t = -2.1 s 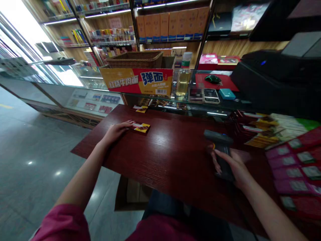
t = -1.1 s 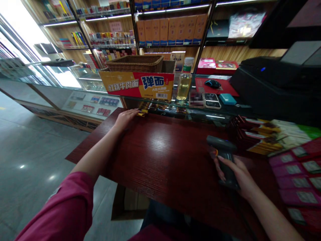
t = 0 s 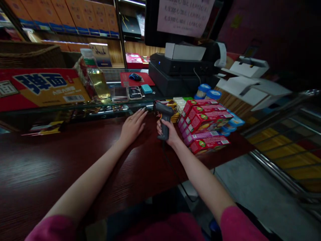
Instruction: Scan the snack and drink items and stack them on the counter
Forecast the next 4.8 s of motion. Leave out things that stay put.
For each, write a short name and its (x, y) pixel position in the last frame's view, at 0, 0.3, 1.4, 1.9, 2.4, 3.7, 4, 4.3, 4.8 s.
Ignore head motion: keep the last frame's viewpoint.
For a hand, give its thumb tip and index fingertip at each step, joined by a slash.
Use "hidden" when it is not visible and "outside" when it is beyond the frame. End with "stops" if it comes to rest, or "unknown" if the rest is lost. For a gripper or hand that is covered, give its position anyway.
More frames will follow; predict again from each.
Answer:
black handheld barcode scanner: (164, 118) (172, 120) (119, 133) (120, 131) (119, 131) (172, 122) (172, 119) (173, 120) (126, 135)
brown and yellow chocolate bar: hidden hidden (102, 128) (52, 122) (41, 129) (44, 126) stops
brown and yellow chocolate bar: hidden hidden hidden hidden hidden (164, 102) (165, 103) (149, 103) (112, 127)
left hand: (144, 123)/(147, 111) (163, 108)/(168, 102) (97, 126)/(99, 124) (37, 132)/(39, 121) (29, 141)/(37, 132) (156, 111)/(164, 102) (159, 111)/(164, 105) (140, 107)/(141, 103) (105, 126)/(107, 124)
right hand: (161, 121)/(161, 119) (168, 121)/(168, 120) (111, 132)/(114, 134) (115, 130)/(116, 132) (114, 130)/(113, 132) (166, 121)/(169, 119) (166, 118)/(169, 117) (167, 121)/(169, 119) (120, 136)/(123, 136)

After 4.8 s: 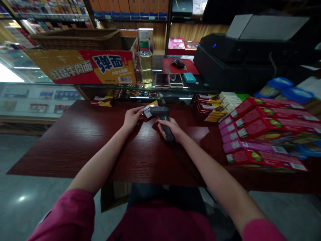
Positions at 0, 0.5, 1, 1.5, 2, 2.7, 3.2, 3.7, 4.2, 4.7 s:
black handheld barcode scanner: (164, 120) (166, 122) (167, 122) (166, 121) (169, 120) (221, 108) (229, 106) (177, 124) (172, 125) (173, 126)
brown and yellow chocolate bar: (150, 110) (147, 116) (100, 101) (99, 100) (103, 98) (103, 98) (103, 98) (103, 98) (103, 98) hidden
brown and yellow chocolate bar: hidden hidden hidden hidden hidden hidden (203, 92) (154, 112) (156, 114) (117, 100)
left hand: (146, 109)/(146, 107) (141, 115)/(144, 110) (92, 106)/(96, 104) (95, 109)/(100, 101) (102, 109)/(105, 98) (202, 106)/(214, 98) (195, 96)/(201, 91) (149, 110)/(150, 108) (150, 113)/(153, 109) (105, 103)/(109, 101)
right hand: (159, 121)/(160, 121) (161, 121)/(161, 121) (162, 121)/(160, 121) (162, 119)/(161, 120) (164, 118)/(162, 119) (219, 105)/(217, 107) (227, 103)/(222, 104) (172, 122)/(170, 123) (166, 123)/(166, 125) (168, 124)/(167, 125)

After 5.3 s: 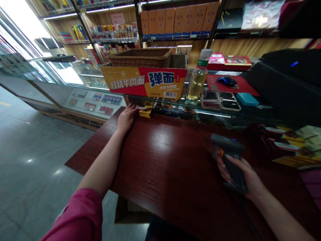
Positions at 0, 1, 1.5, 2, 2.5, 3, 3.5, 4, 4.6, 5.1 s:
black handheld barcode scanner: (231, 161) (314, 156) outside (252, 153) (197, 140) (201, 142) (202, 143) (200, 141) (203, 143) (291, 182)
brown and yellow chocolate bar: hidden hidden hidden (193, 132) (178, 122) (179, 123) (145, 109) (144, 107) stops
left hand: (133, 114)/(139, 109) (223, 152)/(243, 145) (271, 153)/(288, 148) (190, 129)/(188, 126) (172, 117)/(173, 116) (174, 126)/(174, 117) (136, 114)/(140, 109) (135, 115)/(141, 108) (137, 116)/(141, 107) (152, 116)/(156, 103)
right hand: (224, 156)/(219, 154) (313, 151)/(296, 149) outside/(314, 150) (250, 146)/(239, 146) (193, 137)/(189, 138) (199, 138)/(195, 139) (199, 139)/(194, 139) (197, 138)/(192, 139) (201, 138)/(197, 138) (289, 176)/(271, 168)

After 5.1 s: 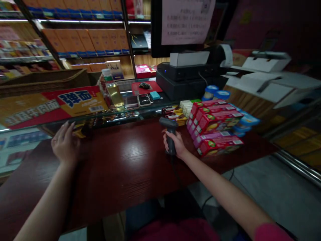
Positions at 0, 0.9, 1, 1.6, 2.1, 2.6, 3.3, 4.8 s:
black handheld barcode scanner: (170, 134) (169, 134) (157, 135) (124, 135) (126, 134) (125, 134) (125, 135) (180, 129)
brown and yellow chocolate bar: hidden (137, 127) (127, 128) (110, 128) (81, 124) (72, 129) (70, 129) (69, 129)
left hand: (78, 135)/(76, 121) (128, 129)/(129, 128) (117, 130)/(119, 129) (106, 129)/(109, 129) (72, 132)/(72, 129) (58, 140)/(59, 132) (73, 140)/(72, 130) (156, 123)/(159, 120)
right hand: (166, 132)/(165, 132) (167, 133)/(164, 133) (153, 134)/(151, 135) (118, 133)/(121, 136) (121, 132)/(123, 134) (119, 132)/(121, 135) (120, 133)/(121, 135) (177, 127)/(176, 127)

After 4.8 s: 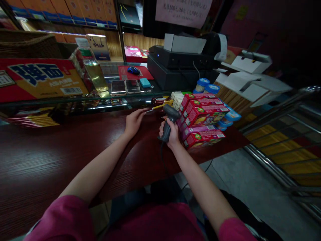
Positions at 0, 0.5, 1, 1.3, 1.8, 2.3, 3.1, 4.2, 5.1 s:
black handheld barcode scanner: (169, 121) (118, 126) (116, 126) (117, 127) (117, 127) (117, 127) (133, 125) (133, 128) (129, 130)
brown and yellow chocolate bar: (154, 108) (100, 118) (101, 117) (43, 107) (30, 114) (27, 112) (29, 112) (29, 112) hidden
brown and yellow chocolate bar: hidden hidden hidden hidden hidden hidden hidden (116, 119) (46, 104)
left hand: (145, 114)/(147, 110) (91, 118)/(94, 119) (91, 119)/(93, 117) (24, 117)/(29, 109) (9, 129)/(7, 117) (27, 132)/(31, 115) (48, 126)/(46, 109) (108, 118)/(111, 118) (29, 116)/(36, 108)
right hand: (166, 119)/(165, 119) (112, 125)/(115, 127) (111, 124)/(112, 127) (111, 124)/(113, 127) (110, 125)/(113, 128) (110, 125)/(113, 128) (129, 122)/(129, 123) (129, 127)/(129, 130) (123, 126)/(124, 128)

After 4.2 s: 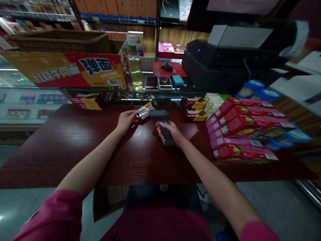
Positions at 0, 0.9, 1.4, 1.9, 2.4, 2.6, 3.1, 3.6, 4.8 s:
black handheld barcode scanner: (163, 125) (158, 125) (157, 125) (158, 125) (181, 123) (197, 129) (203, 127) (164, 119) (148, 116)
brown and yellow chocolate bar: (145, 112) (97, 91) (85, 96) stops
brown and yellow chocolate bar: hidden hidden hidden hidden hidden hidden (193, 116) (142, 108) (118, 107)
left hand: (139, 111)/(141, 111) (87, 99)/(91, 94) (70, 106)/(72, 95) (83, 110)/(85, 97) (120, 113)/(126, 103) (167, 119)/(175, 110) (185, 120)/(194, 114) (136, 106)/(138, 106) (106, 110)/(112, 105)
right hand: (159, 123)/(158, 125) (153, 121)/(153, 123) (152, 121)/(152, 124) (153, 121)/(152, 124) (178, 119)/(176, 120) (194, 125)/(193, 125) (201, 123)/(199, 124) (159, 120)/(158, 117) (142, 115)/(144, 116)

